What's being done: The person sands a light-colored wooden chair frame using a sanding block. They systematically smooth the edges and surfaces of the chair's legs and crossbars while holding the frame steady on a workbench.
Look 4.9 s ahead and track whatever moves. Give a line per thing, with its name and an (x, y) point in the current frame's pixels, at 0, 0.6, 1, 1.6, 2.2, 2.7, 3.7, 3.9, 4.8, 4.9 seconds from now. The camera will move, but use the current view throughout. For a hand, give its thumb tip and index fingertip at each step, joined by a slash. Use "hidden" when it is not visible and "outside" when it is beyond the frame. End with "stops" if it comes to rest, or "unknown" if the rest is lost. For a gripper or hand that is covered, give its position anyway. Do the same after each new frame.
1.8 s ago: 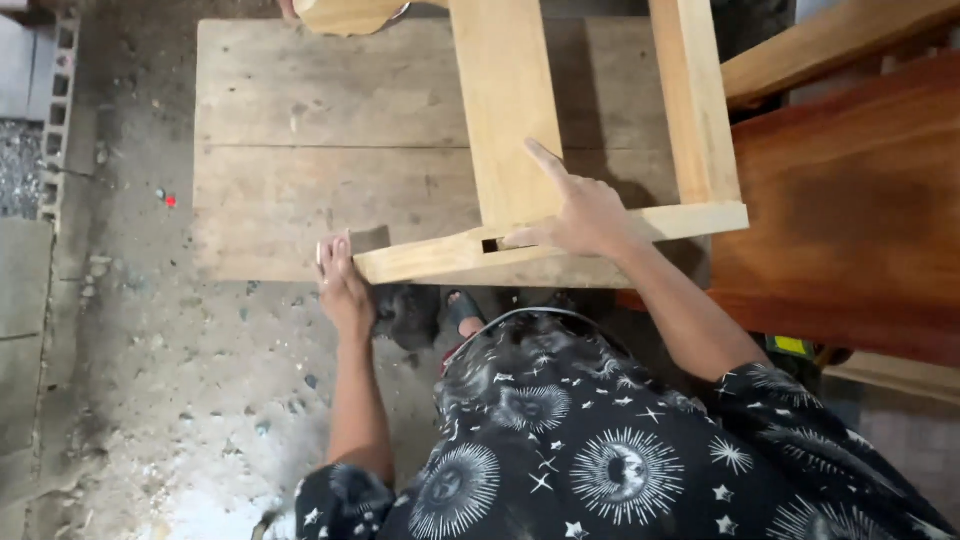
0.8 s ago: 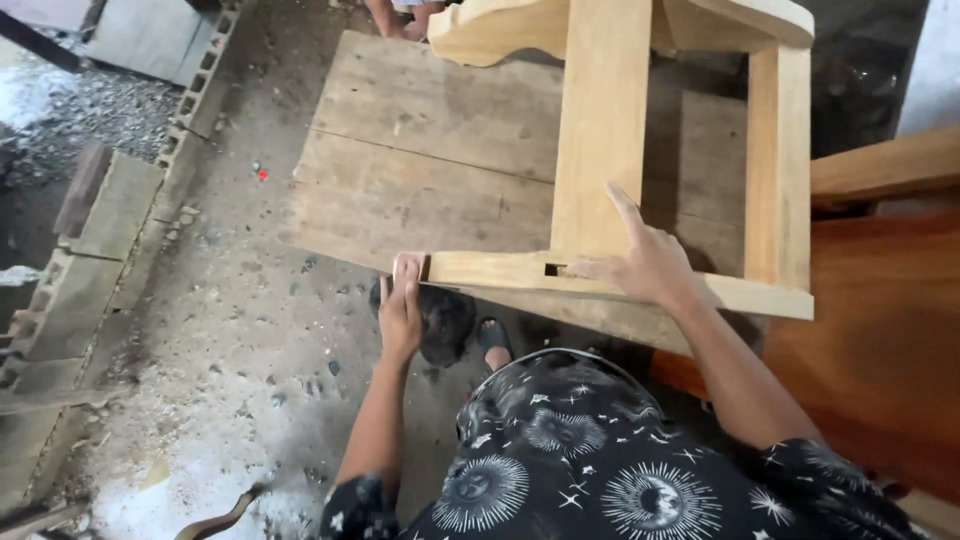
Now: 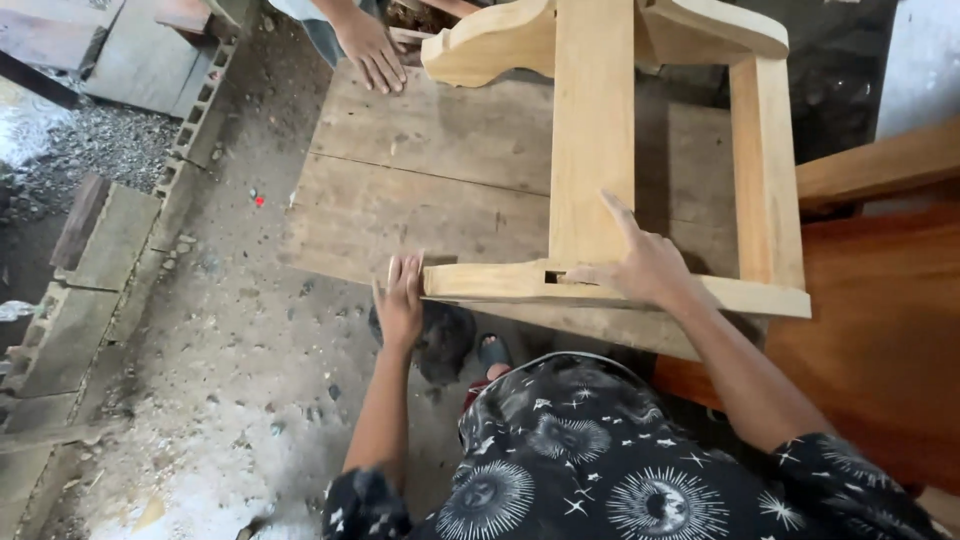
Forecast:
folded piece of sandpaper: (406, 272) (411, 279) (411, 278) (409, 280) (417, 282) (413, 269) (424, 286) (409, 259) stops
left hand: (414, 275)/(420, 255) (415, 289)/(421, 268) (415, 293)/(420, 274) (415, 287)/(420, 267) (427, 309)/(418, 277) (416, 288)/(421, 260) (422, 308)/(426, 281) (414, 279)/(419, 257) stops

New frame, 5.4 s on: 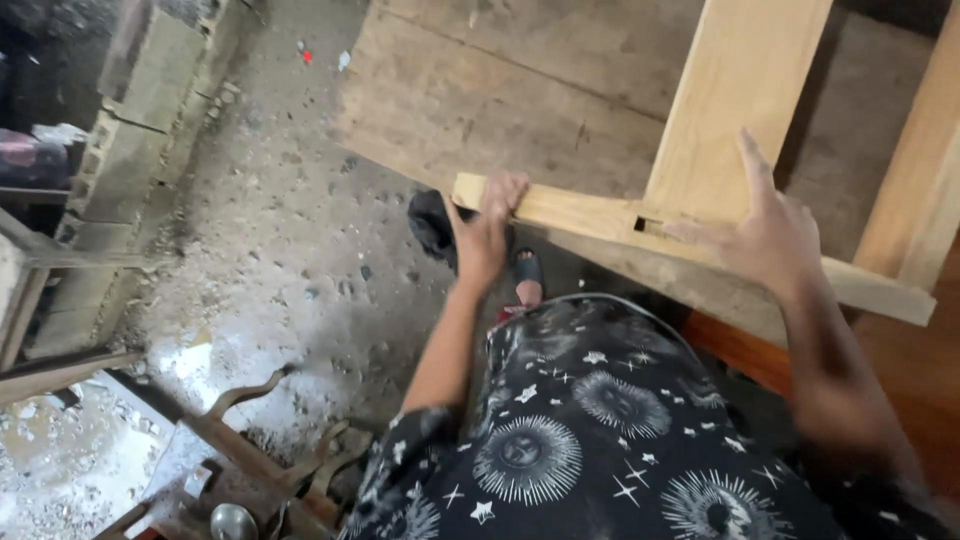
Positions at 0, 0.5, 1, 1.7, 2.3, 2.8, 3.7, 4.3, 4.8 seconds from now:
folded piece of sandpaper: (506, 191) (500, 175) (497, 193) (503, 185) (517, 169) (523, 215) (505, 198) (633, 295) (939, 303)
left hand: (504, 206)/(524, 179) (508, 199)/(513, 171) (503, 211)/(510, 185) (516, 183)/(515, 174) (523, 187)/(538, 160) (519, 230)/(532, 196) (506, 219)/(519, 181) (621, 321)/(636, 304) (729, 309)/(739, 226)
right hand: (670, 227)/(744, 129) (673, 233)/(741, 128) (668, 229)/(740, 127) (682, 227)/(745, 133) (665, 228)/(744, 131) (667, 228)/(743, 133) (669, 229)/(743, 139) (639, 325)/(632, 302) (912, 328)/(926, 315)

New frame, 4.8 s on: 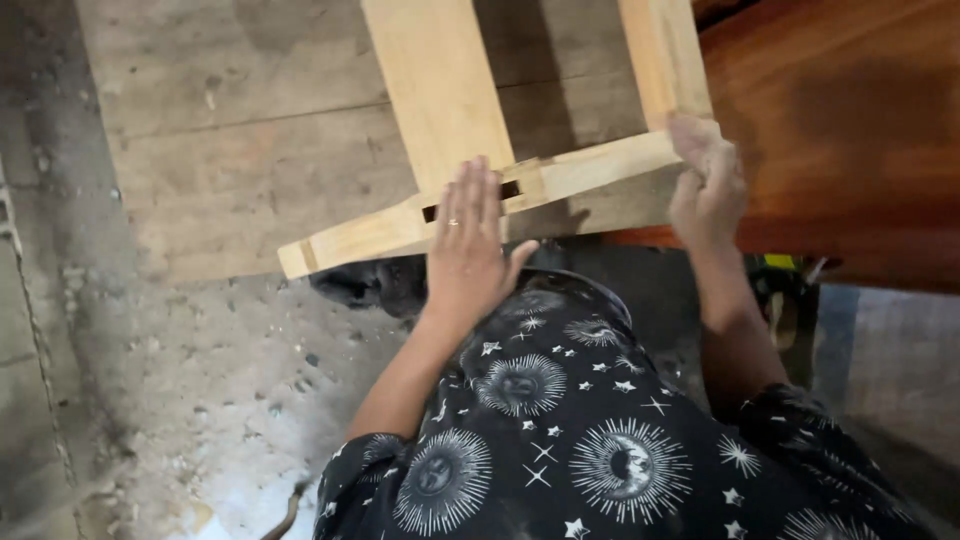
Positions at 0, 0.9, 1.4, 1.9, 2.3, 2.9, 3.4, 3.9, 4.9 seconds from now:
folded piece of sandpaper: (693, 137) (553, 163) (558, 160) (571, 174) (562, 180) (737, 144) (709, 155) (659, 150) (687, 177)
left hand: (537, 243)/(492, 175) (437, 158)/(435, 205) (454, 210)/(431, 201) (436, 203)/(416, 220) (431, 205)/(408, 222) (432, 203)/(409, 225) (434, 196)/(412, 223) (439, 205)/(417, 206) (646, 203)/(630, 165)
right hand: (688, 168)/(691, 151) (563, 190)/(558, 178) (550, 174)/(547, 157) (578, 194)/(572, 164) (578, 192)/(571, 188) (665, 164)/(664, 152) (700, 139)/(705, 132) (648, 174)/(648, 158) (707, 158)/(687, 152)

